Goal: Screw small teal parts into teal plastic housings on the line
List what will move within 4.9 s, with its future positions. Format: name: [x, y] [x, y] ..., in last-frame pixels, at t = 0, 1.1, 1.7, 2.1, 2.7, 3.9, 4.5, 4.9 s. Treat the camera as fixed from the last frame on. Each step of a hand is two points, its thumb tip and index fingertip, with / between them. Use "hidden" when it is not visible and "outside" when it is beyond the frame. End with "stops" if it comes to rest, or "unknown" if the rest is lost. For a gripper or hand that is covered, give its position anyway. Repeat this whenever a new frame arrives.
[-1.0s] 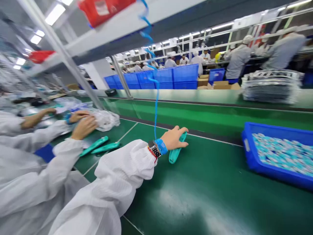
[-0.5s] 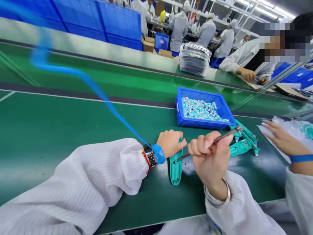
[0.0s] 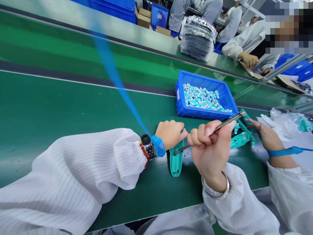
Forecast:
metal rod tool: [209, 133] [212, 133] [218, 131] [220, 137] [234, 176] [209, 93] [206, 121] [207, 165]
teal plastic housing: [177, 155] hidden [177, 157] [176, 157] [177, 156] [180, 158] [206, 176] hidden
small teal and white part: hidden hidden hidden hidden hidden hidden [203, 128] [199, 171]
right hand: [234, 120]/[210, 138] [216, 130]/[201, 139] [228, 124]/[212, 134] [223, 133]/[207, 145] [242, 176]/[222, 184] [201, 93]/[203, 97] [206, 127]/[200, 126] [203, 174]/[210, 184]

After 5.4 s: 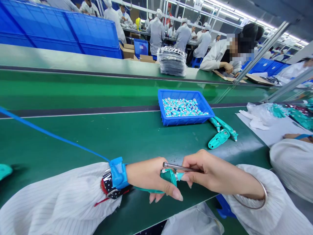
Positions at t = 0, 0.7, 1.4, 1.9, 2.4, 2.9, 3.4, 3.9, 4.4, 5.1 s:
metal rod tool: [184, 168] [188, 162] [235, 140] [230, 139] [219, 135] [170, 129] [168, 128] [166, 128] [169, 126] [185, 144]
teal plastic housing: [159, 181] [166, 176] [216, 129] [216, 129] hidden hidden hidden hidden hidden hidden
teal plastic housing: [4, 171] [4, 171] [4, 171] outside [120, 164] [156, 155] stops
small teal and white part: [179, 176] [178, 168] hidden hidden hidden hidden hidden hidden hidden hidden
left hand: [185, 201]/[180, 196] [189, 184]/[180, 183] [173, 175]/[170, 176] [13, 184]/[12, 162] [135, 143]/[129, 141] [166, 135]/[161, 140] [167, 137]/[163, 140] [169, 138]/[164, 140] stops
right hand: [181, 178]/[189, 184] [178, 168]/[177, 167] [225, 131]/[228, 129] unknown

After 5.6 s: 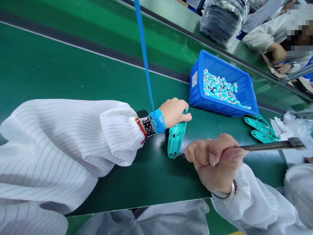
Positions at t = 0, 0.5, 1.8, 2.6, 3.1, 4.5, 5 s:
metal rod tool: [242, 149] [243, 157] [228, 83] [227, 134] [224, 147] [211, 155] [229, 145]
teal plastic housing: [177, 135] [177, 136] [175, 148] [187, 154] [189, 161] [177, 159] hidden
small teal and white part: hidden hidden hidden [220, 143] [212, 153] hidden hidden
left hand: [190, 116]/[184, 116] [190, 115]/[183, 117] [197, 135]/[189, 134] [222, 179]/[192, 166] [221, 192]/[195, 180] [204, 176]/[187, 160] unknown
right hand: [243, 147]/[220, 166] [248, 161]/[222, 173] [217, 92]/[217, 89] [220, 148]/[208, 140] [214, 156]/[202, 157] [209, 154]/[197, 147] unknown

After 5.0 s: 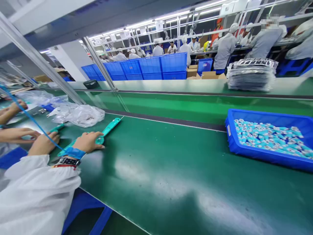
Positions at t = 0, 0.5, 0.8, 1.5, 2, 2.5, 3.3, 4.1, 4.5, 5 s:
metal rod tool: [310, 214] outside outside [293, 188] [307, 203] [308, 194] outside [268, 206] outside [270, 129]
teal plastic housing: [133, 157] [158, 172] [231, 182] [228, 185] [226, 189] [227, 189] [221, 189] [221, 186] [225, 189] [271, 219]

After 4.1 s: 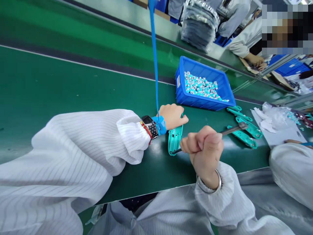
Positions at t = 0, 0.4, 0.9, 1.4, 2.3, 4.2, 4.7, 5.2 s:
metal rod tool: [210, 138] [227, 143] [204, 86] [201, 88] [219, 120] hidden [254, 111] [235, 121]
teal plastic housing: [175, 136] [173, 133] [185, 134] [185, 133] [187, 131] hidden hidden hidden
teal plastic housing: hidden hidden hidden outside outside outside [98, 125] [175, 142]
left hand: [185, 116]/[179, 117] [185, 115]/[177, 118] [194, 118]/[184, 120] unknown
right hand: [219, 134]/[204, 151] [239, 137]/[219, 151] [201, 85]/[203, 84] [196, 88]/[198, 87] [205, 124]/[206, 119] unknown

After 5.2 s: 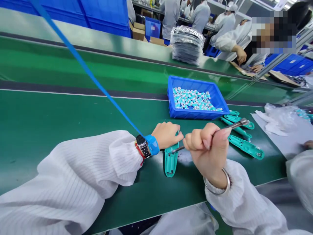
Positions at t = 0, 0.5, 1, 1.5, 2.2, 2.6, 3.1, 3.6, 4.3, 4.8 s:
metal rod tool: [210, 136] [203, 135] [200, 136] [206, 135] [212, 135] [206, 148] [214, 173] [201, 167] [216, 166] [225, 158]
teal plastic housing: [171, 157] [171, 157] [171, 158] [172, 157] [172, 158] [173, 157] [174, 155] [174, 155] [175, 151] [173, 151]
right hand: [227, 129]/[209, 150] [209, 128]/[199, 148] [207, 130]/[197, 149] [218, 124]/[206, 145] [223, 127]/[209, 147] [200, 141]/[194, 157] [228, 171]/[210, 187] [208, 165]/[198, 182] [231, 160]/[211, 176] [231, 149]/[214, 163]

